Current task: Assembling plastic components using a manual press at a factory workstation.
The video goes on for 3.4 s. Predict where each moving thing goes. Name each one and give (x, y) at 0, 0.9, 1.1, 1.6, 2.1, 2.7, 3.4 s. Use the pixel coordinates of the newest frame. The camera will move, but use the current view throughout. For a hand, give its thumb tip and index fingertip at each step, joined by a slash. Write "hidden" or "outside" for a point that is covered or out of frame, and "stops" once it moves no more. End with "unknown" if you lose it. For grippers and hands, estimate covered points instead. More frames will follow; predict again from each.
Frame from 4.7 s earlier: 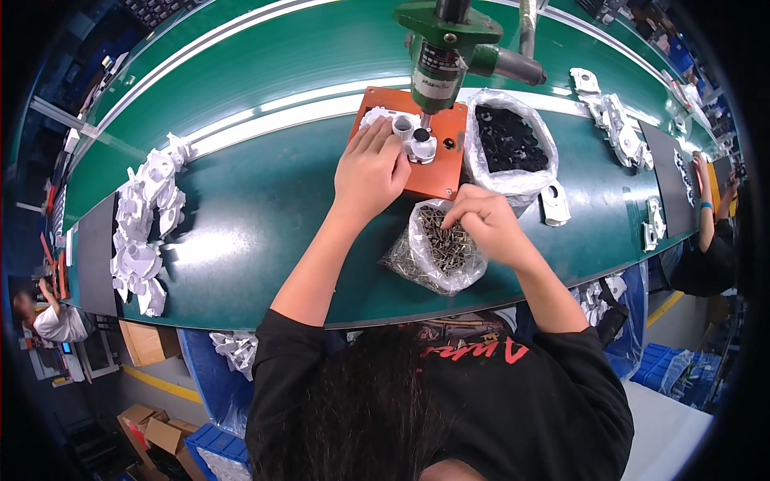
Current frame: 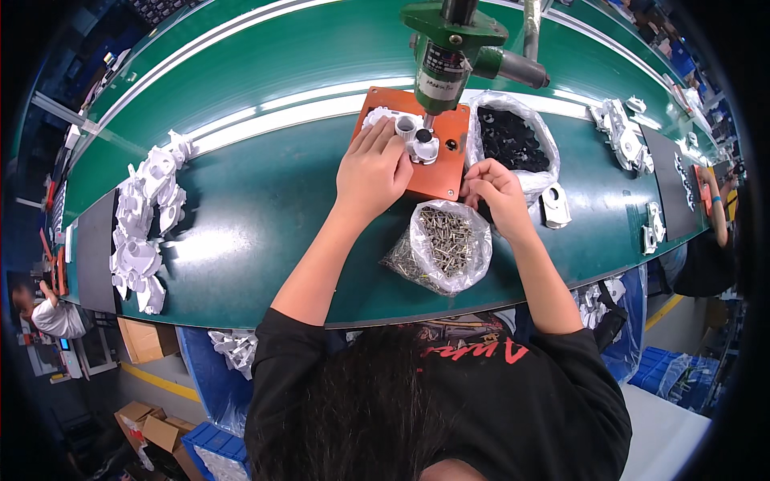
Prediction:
metal pin: hidden hidden hidden (484, 233) (492, 221) (434, 126) (434, 125)
right hand: (472, 181)/(468, 176) (486, 184)/(484, 180) (499, 201)/(499, 200) (478, 237)/(480, 247) (508, 221)/(489, 212) (453, 135)/(454, 128) (436, 127)/(435, 118)

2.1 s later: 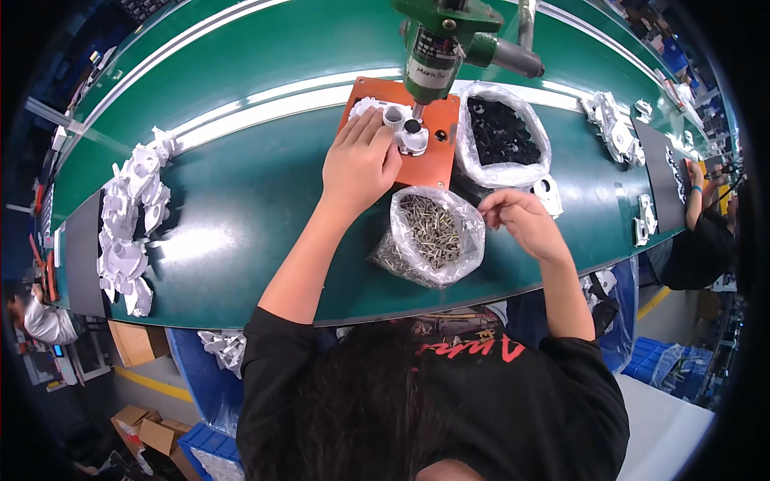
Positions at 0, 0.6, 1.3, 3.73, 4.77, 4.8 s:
white plastic housing assembly: (396, 125) (401, 124) (403, 124) (384, 125) (327, 70) (315, 64)
foil-wrapped press lever: (527, 22) (527, 22) (527, 22) outside outside outside
metal pin: (484, 213) (423, 116) (423, 115) hidden hidden hidden
white plastic cover plate: (647, 213) (647, 213) (647, 213) (647, 213) (625, 182) (623, 181)
white plastic cover plate: (640, 231) (640, 231) (640, 231) (640, 231) (591, 182) (546, 207)
left hand: (391, 142)/(387, 131) (393, 144)/(388, 131) (393, 143)/(390, 129) (383, 148)/(370, 111) (306, 59)/(306, 64) (292, 59)/(293, 62)
right hand: (499, 212)/(480, 203) (443, 125)/(443, 117) (425, 117)/(424, 108) outside (604, 201)/(616, 184) (610, 193)/(622, 178)

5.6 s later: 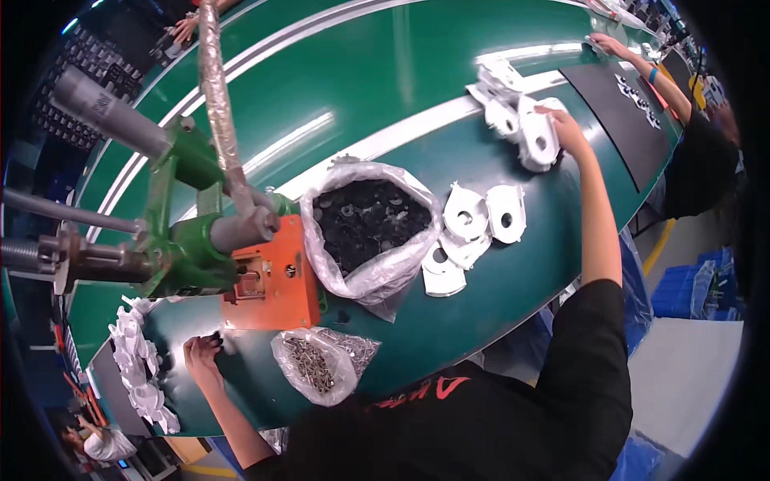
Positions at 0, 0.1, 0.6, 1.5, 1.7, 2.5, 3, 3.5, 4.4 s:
white plastic cover plate: hidden hidden hidden (404, 111) (404, 111) (404, 111) (445, 87) (636, 195) (620, 189)
white plastic cover plate: (538, 139) (524, 193) (534, 236) (534, 236) (534, 236) hidden hidden hidden hidden
white plastic cover plate: (502, 119) (478, 168) (461, 219) (461, 219) (461, 219) (461, 219) hidden hidden hidden
white plastic cover plate: hidden (504, 151) (498, 199) (498, 199) (498, 199) hidden hidden hidden hidden
white plastic cover plate: hidden hidden (484, 89) (438, 163) (438, 163) (438, 163) hidden hidden hidden
white plastic cover plate: hidden hidden hidden (488, 99) (482, 102) (480, 150) stops
white plastic housing with tube socket: hidden hidden hidden hidden hidden hidden hidden (176, 407) (218, 383)
left hand: (193, 339)/(196, 336) (194, 337)/(198, 334) (198, 334)/(203, 332) (197, 333)/(202, 331) (198, 331)/(203, 330) (205, 338)/(212, 337) (147, 403)/(138, 409) (122, 389)/(117, 393) (160, 384)/(161, 384)
right hand: (543, 115)/(535, 110) (535, 146)/(529, 138) (481, 98)/(489, 72) (444, 131)/(451, 104) (468, 118)/(469, 97) (427, 91)/(436, 69) (463, 78)/(462, 60) (637, 199)/(628, 189) (629, 196)/(622, 182)

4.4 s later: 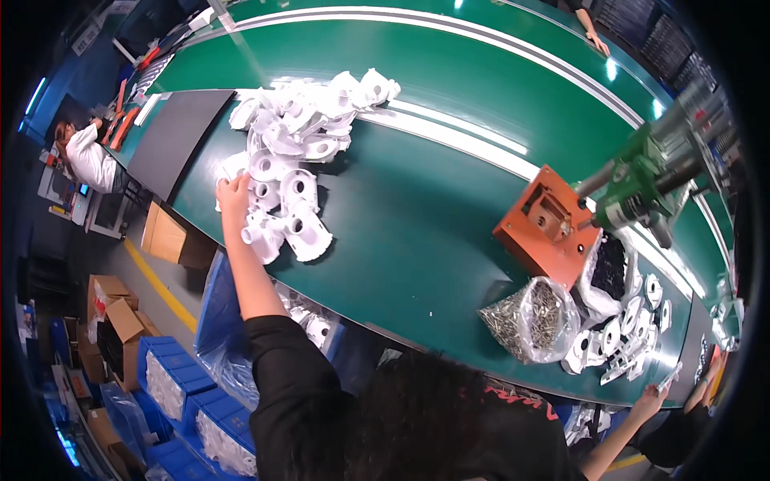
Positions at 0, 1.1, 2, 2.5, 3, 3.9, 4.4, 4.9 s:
white plastic cover plate: (669, 378) (669, 367) (665, 376) (654, 382) (659, 376) (660, 349) (722, 328) hidden
white plastic housing with tube socket: hidden (248, 102) (258, 114) (258, 114) (258, 114) (258, 114) (247, 123) (239, 129)
white plastic housing with tube socket: (307, 234) (452, 321) stops
white plastic housing with tube socket: (298, 192) (420, 286) stops
white plastic housing with tube socket: (263, 236) (376, 304) stops
white plastic housing with tube socket: (265, 192) (441, 235) stops
white plastic housing with tube socket: hidden (376, 161) (388, 172) (420, 174) stops
white plastic housing with tube socket: (378, 87) (378, 87) (378, 87) (378, 87) (506, 158) (474, 201) stops
white plastic housing with tube socket: (345, 90) (345, 90) (345, 90) (449, 94) (452, 117) (456, 149) stops
white plastic housing with tube socket: hidden (308, 163) (343, 209) (377, 237) stops
left hand: (246, 175)/(241, 176) (255, 97)/(247, 86) (311, 119)/(306, 123) (436, 89)/(426, 64) (475, 168)/(479, 157) (406, 112)/(396, 107) (242, 121)/(235, 109) (233, 120)/(232, 121)
right hand: (664, 389)/(666, 379) (669, 376)/(668, 364) (658, 388)/(662, 377) (648, 391)/(649, 382) (659, 387)/(657, 375) (655, 355)/(658, 342) (709, 349)/(703, 335) (701, 382)/(701, 354)

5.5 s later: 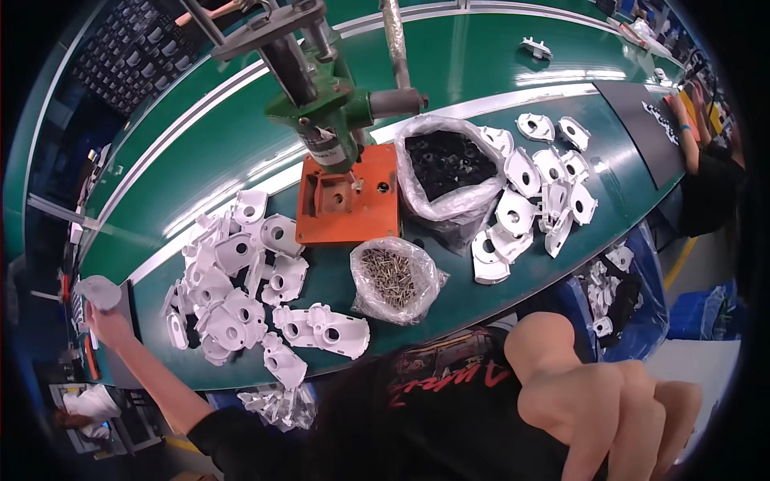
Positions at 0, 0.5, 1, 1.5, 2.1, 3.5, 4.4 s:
white plastic cover plate: hidden hidden (443, 261) (441, 271) (386, 250) (347, 193) (348, 188)
white plastic housing with tube socket: (97, 292) (216, 325) (383, 252) (426, 267) (381, 245) (339, 191) (335, 195)
left hand: (89, 302)/(88, 296) (190, 337)/(196, 314) (382, 299)/(366, 262) (423, 312)/(415, 282) (365, 276)/(357, 259) (338, 213)/(339, 198) (344, 195)/(335, 193)
right hand: (661, 427)/(654, 393) outside (457, 252)/(436, 233) (448, 258)/(416, 243) (436, 219)/(431, 201) (369, 175)/(371, 169) (373, 212)/(374, 199)

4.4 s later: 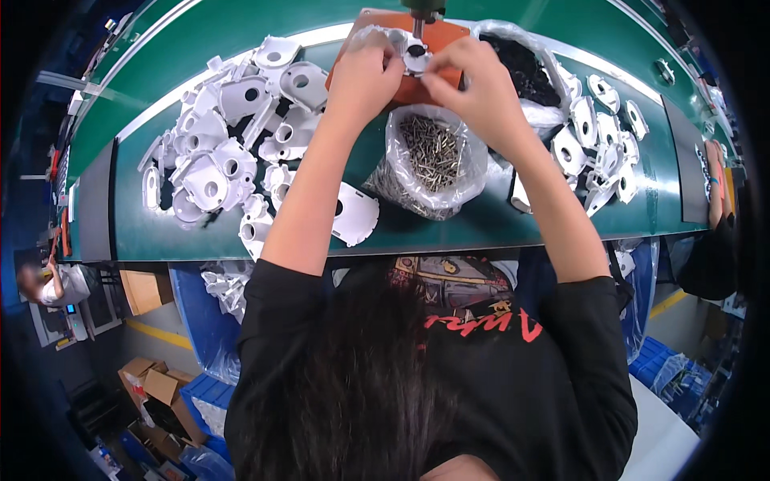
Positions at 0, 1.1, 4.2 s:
metal pin: (415, 75) (452, 46) (425, 36)
left hand: (396, 59)/(385, 55) (403, 62)/(395, 48) (403, 56)/(389, 36)
right hand: (430, 81)/(436, 68) (458, 39)/(450, 41) unknown

